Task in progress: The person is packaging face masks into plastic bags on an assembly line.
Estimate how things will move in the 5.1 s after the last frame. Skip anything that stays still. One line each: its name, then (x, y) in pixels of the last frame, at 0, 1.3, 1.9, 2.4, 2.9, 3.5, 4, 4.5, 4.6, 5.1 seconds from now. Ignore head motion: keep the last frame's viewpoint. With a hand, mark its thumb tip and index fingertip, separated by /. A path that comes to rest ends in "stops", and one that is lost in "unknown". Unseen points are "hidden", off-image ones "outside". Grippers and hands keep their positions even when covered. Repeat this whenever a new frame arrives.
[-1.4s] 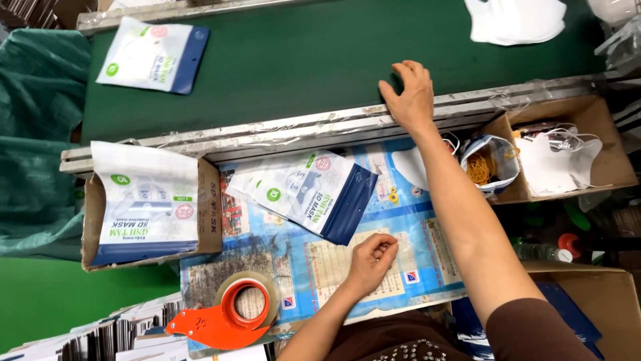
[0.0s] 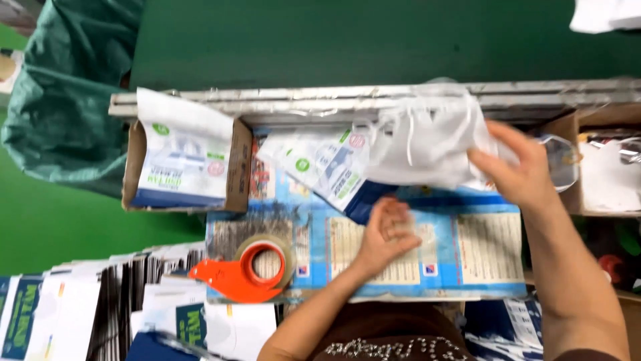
stack of white face masks: (426, 140) (420, 272) (431, 297) (459, 222) (450, 217) (441, 224) (430, 235) hidden hidden hidden
white and blue plastic mask bag: (335, 170) (335, 170) (335, 170) (368, 186) (360, 176) (375, 206) (405, 243) (474, 312) (478, 308) (460, 333)
left hand: (418, 241)/(398, 198) (413, 281)/(412, 256) (414, 272)/(417, 263) (390, 212)/(389, 208) (384, 193)/(383, 191) (410, 236)/(405, 231) (447, 279)/(442, 257) (480, 328)/(485, 282) (483, 335)/(495, 290) (474, 319)/(460, 303)
right hand: (475, 156)/(478, 127) (429, 284)/(431, 249) (426, 290)/(418, 251) (433, 233)/(431, 217) (430, 227)/(433, 203) (426, 229)/(421, 212) (461, 258)/(461, 246) (525, 241)/(507, 224) (547, 242)/(531, 224) (487, 280)/(488, 255)

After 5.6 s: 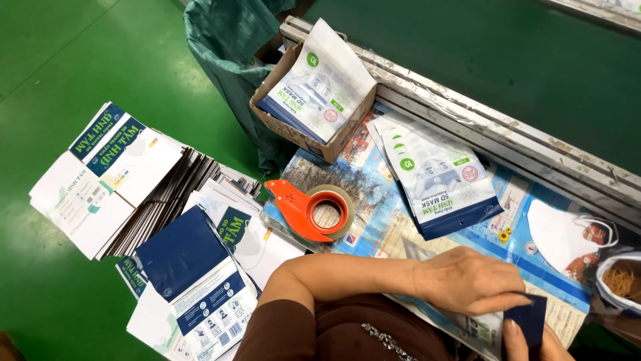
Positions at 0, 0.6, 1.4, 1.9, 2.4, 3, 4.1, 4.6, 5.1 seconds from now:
white and blue plastic mask bag: (481, 311) (478, 311) (454, 27) (454, 27) (454, 27) (454, 27) (454, 27) (454, 27) hidden
stack of white face masks: hidden hidden hidden hidden hidden outside outside (562, 188) (467, 261)
left hand: (520, 308)/(511, 296) (513, 311)/(514, 295) (468, 152)/(460, 141) (481, 284)/(483, 278) (477, 278)/(478, 273) (469, 273)/(471, 267) (468, 267)/(468, 264) (469, 267)/(472, 239) (448, 284)/(453, 251)
right hand: (510, 322)/(518, 307) (508, 310)/(508, 296) (553, 292)/(543, 293) unknown

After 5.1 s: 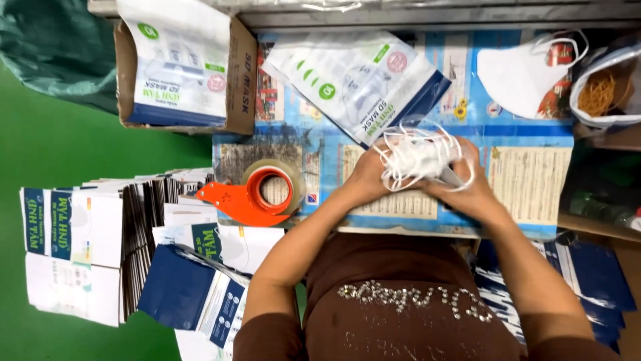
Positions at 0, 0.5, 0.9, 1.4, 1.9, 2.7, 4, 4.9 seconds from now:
stack of white face masks: (421, 158) (426, 163) (440, 216) (503, 157) (489, 153) (492, 158) hidden hidden
white and blue plastic mask bag: (376, 90) (376, 90) (376, 90) (376, 90) (381, 99) (423, 128) (409, 193) (408, 159)
left hand: (417, 184)/(410, 146) (418, 209)/(419, 177) (417, 221)/(426, 205) (408, 166)/(411, 146) (402, 137)/(403, 132) (436, 163)/(430, 151) (389, 187)/(393, 174) (405, 124)/(396, 116)
right hand: (422, 194)/(436, 148) (436, 198)/(443, 166) (436, 206)/(438, 171) (458, 175)/(456, 155) (454, 165)/(462, 142) (448, 167)/(453, 147) (432, 226)/(470, 189) (512, 254)/(517, 248)

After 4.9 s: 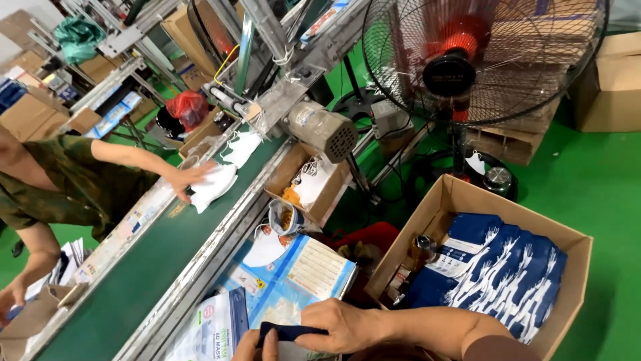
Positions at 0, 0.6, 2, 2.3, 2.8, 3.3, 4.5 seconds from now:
white and blue plastic mask bag: (290, 343) (261, 329) (151, 315) outside stops
stack of white face masks: hidden hidden (235, 158) (235, 158) hidden hidden (209, 193)
left hand: (269, 329)/(265, 330) (214, 321)/(212, 321) outside (199, 314)/(197, 318) (303, 304)/(303, 301) (303, 303)/(304, 301) (307, 308)/(308, 306)
right hand: (303, 340)/(313, 332) (297, 320)/(313, 314) (295, 290)/(302, 295) (267, 280)/(264, 275) (214, 247)/(207, 227) (220, 243)/(219, 229) (246, 187)/(236, 181)

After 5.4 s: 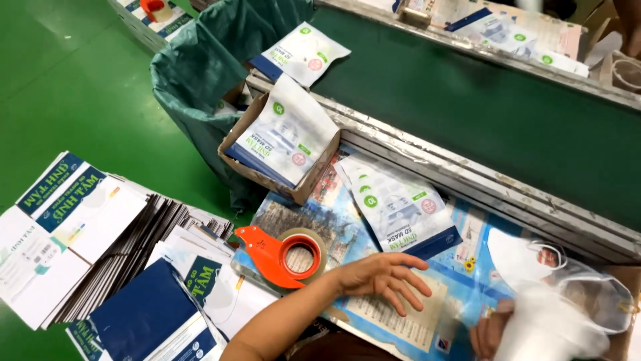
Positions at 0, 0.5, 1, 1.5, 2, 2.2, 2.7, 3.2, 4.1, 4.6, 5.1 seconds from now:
stack of white face masks: (551, 321) (412, 310) (493, 280) (473, 277) (472, 280) (469, 281) (479, 281) (493, 289) (509, 318) hidden hidden
white and blue plastic mask bag: (406, 216) (406, 216) (406, 216) (405, 210) (404, 211) (404, 212) (404, 214) (409, 231) (461, 255) (455, 310) (470, 337)
left hand: (387, 261)/(426, 266) (405, 325)/(412, 299) (422, 263)/(429, 248) (422, 253)/(420, 244) (423, 256)/(418, 243) (420, 257)/(417, 246) (420, 255)/(419, 251) (423, 277)/(421, 273) (461, 293)/(464, 283) (481, 347)/(490, 332) (480, 339)/(485, 323)

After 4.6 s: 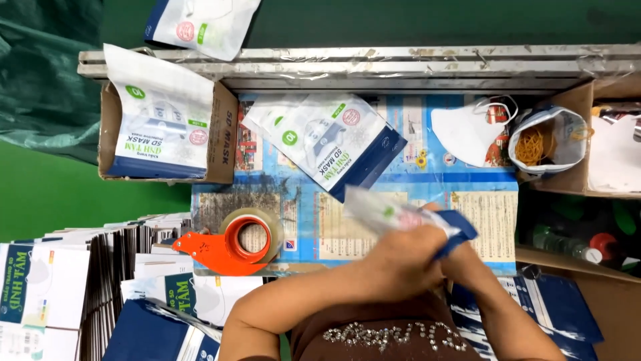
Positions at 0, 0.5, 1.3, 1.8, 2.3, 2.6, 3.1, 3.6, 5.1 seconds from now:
white and blue plastic mask bag: (411, 221) (421, 254) (393, 207) outside outside outside outside outside hidden
stack of white face masks: hidden hidden hidden outside hidden hidden hidden hidden (391, 200)
left hand: (438, 253)/(442, 235) (431, 251)/(434, 230) (376, 172)/(357, 176) (328, 173)/(328, 172) (404, 212)/(405, 206) (405, 208)/(407, 201) (404, 209)/(405, 204) (407, 209)/(408, 203) (389, 218)/(386, 200)
right hand: (417, 230)/(410, 221) (448, 246)/(455, 216) (435, 224)/(431, 220) (414, 32)/outside (431, 38)/(435, 30) (431, 32)/(438, 18) (433, 30)/(443, 9) (429, 33)/(444, 11) (417, 233)/(415, 189)

